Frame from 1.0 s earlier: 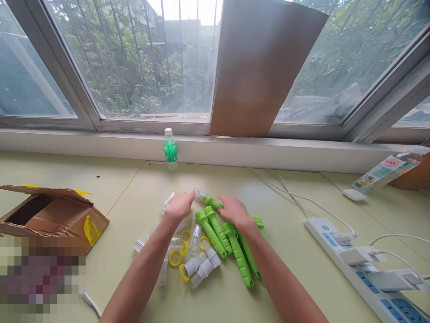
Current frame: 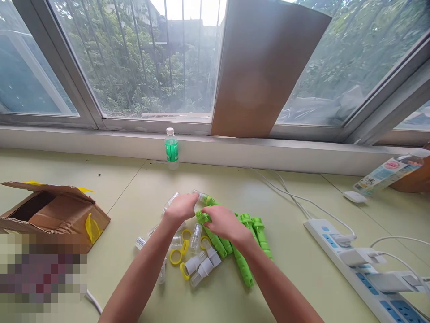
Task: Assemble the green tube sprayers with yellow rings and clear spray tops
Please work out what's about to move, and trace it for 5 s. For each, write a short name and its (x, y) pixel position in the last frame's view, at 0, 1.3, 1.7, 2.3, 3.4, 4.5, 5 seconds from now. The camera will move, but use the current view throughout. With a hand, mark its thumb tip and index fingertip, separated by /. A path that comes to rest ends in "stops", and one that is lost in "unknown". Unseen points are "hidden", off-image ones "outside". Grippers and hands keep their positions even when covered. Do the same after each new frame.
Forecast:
right hand: (208, 223)/(203, 213) (197, 235)/(202, 240) (207, 234)/(203, 240) (212, 220)/(210, 225) (209, 210)/(210, 212) unknown

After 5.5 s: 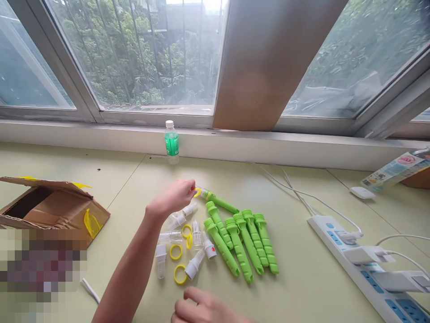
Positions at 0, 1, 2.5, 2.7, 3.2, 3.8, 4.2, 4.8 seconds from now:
yellow ring: (198, 192) (190, 186) (191, 184) (195, 185) (194, 178) (201, 180) (204, 180) (210, 181)
green ribbed tube: (222, 247) hidden (219, 201) (221, 189) (218, 192) (219, 193) (221, 193) (223, 194)
left hand: (198, 191)/(190, 198) (192, 189)/(184, 195) (194, 187)/(187, 194) (194, 182)/(190, 192) (194, 183)/(192, 188) (199, 184)/(200, 187) (203, 184)/(208, 184) (211, 191)/(209, 185)
right hand: outside (186, 225)/(189, 227) (219, 201)/(218, 183) (221, 193)/(220, 171) (217, 198)/(210, 177) (221, 198)/(211, 178) (224, 200)/(211, 178) (219, 196)/(214, 177)

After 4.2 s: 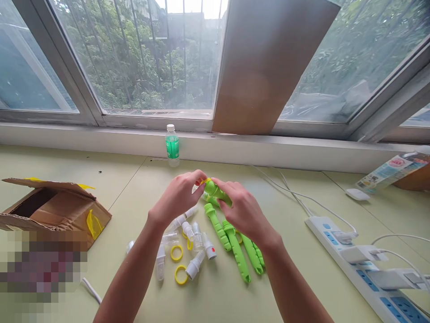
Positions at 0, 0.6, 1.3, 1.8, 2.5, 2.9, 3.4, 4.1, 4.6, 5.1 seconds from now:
yellow ring: (204, 181) (210, 182) (213, 182) (215, 184) (213, 184) (214, 183) (218, 181) stops
green ribbed tube: (220, 193) (222, 194) (226, 195) (227, 195) (226, 196) (228, 196) (232, 194) stops
left hand: (204, 185)/(208, 185) (211, 191)/(210, 186) (218, 192)/(213, 185) (216, 191)/(214, 190) (219, 192)/(214, 186) stops
right hand: (224, 200)/(211, 180) (219, 197)/(213, 179) (218, 198)/(216, 176) (221, 198)/(217, 177) (222, 198)/(214, 176) (222, 198)/(214, 175) (223, 196)/(219, 173) (223, 196)/(221, 171) (221, 198)/(217, 174) (225, 196)/(220, 172)

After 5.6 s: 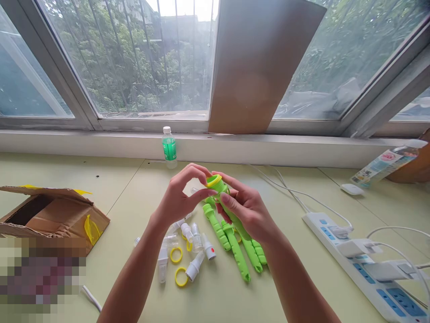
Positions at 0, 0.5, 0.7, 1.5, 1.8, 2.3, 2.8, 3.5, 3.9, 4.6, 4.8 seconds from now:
green ribbed tube: (230, 206) (232, 210) (230, 208) (229, 204) (226, 197) (228, 205) (230, 207) (228, 199) (230, 202) (233, 207) (230, 206)
left hand: (214, 193)/(206, 187) (218, 193)/(209, 184) (224, 203)/(208, 184) (213, 192)/(207, 181) (214, 189)/(207, 182) (215, 191)/(206, 183) (214, 191)/(206, 184) (213, 188)/(206, 182) (215, 190)/(207, 180) (213, 191)/(206, 181) (211, 189)/(204, 181)
right hand: (220, 194)/(211, 174) (226, 187)/(210, 173) (224, 186)/(209, 173) (215, 198)/(214, 183) (214, 194)/(209, 175) (219, 193)/(208, 180) (220, 190)/(207, 186) (214, 199)/(214, 187) (220, 195)/(213, 187) (225, 193)/(210, 189) (223, 191)/(210, 193)

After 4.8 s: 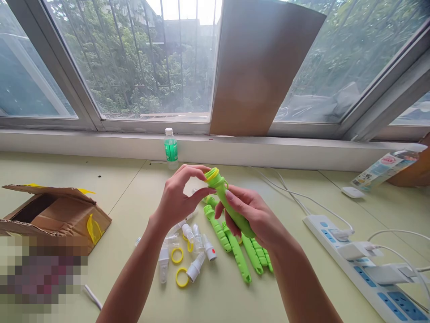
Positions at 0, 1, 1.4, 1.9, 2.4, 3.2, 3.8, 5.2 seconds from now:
right hand: (226, 191)/(212, 194) (229, 190)/(218, 202) (220, 202)/(211, 193) (226, 197)/(218, 196) (222, 191)/(214, 189) (224, 194)/(218, 189) (228, 193)/(219, 196) (234, 186)/(225, 206)

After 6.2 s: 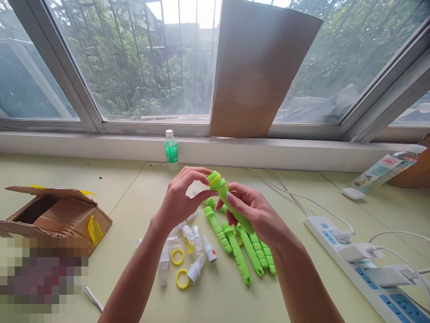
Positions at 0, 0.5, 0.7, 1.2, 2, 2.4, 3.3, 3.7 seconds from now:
right hand: (226, 194)/(218, 196) (227, 192)/(216, 200) (230, 191)/(221, 203) (225, 193)/(219, 194) (223, 193)/(216, 201) (221, 197)/(220, 207) (217, 197)/(220, 209) (217, 197)/(221, 209)

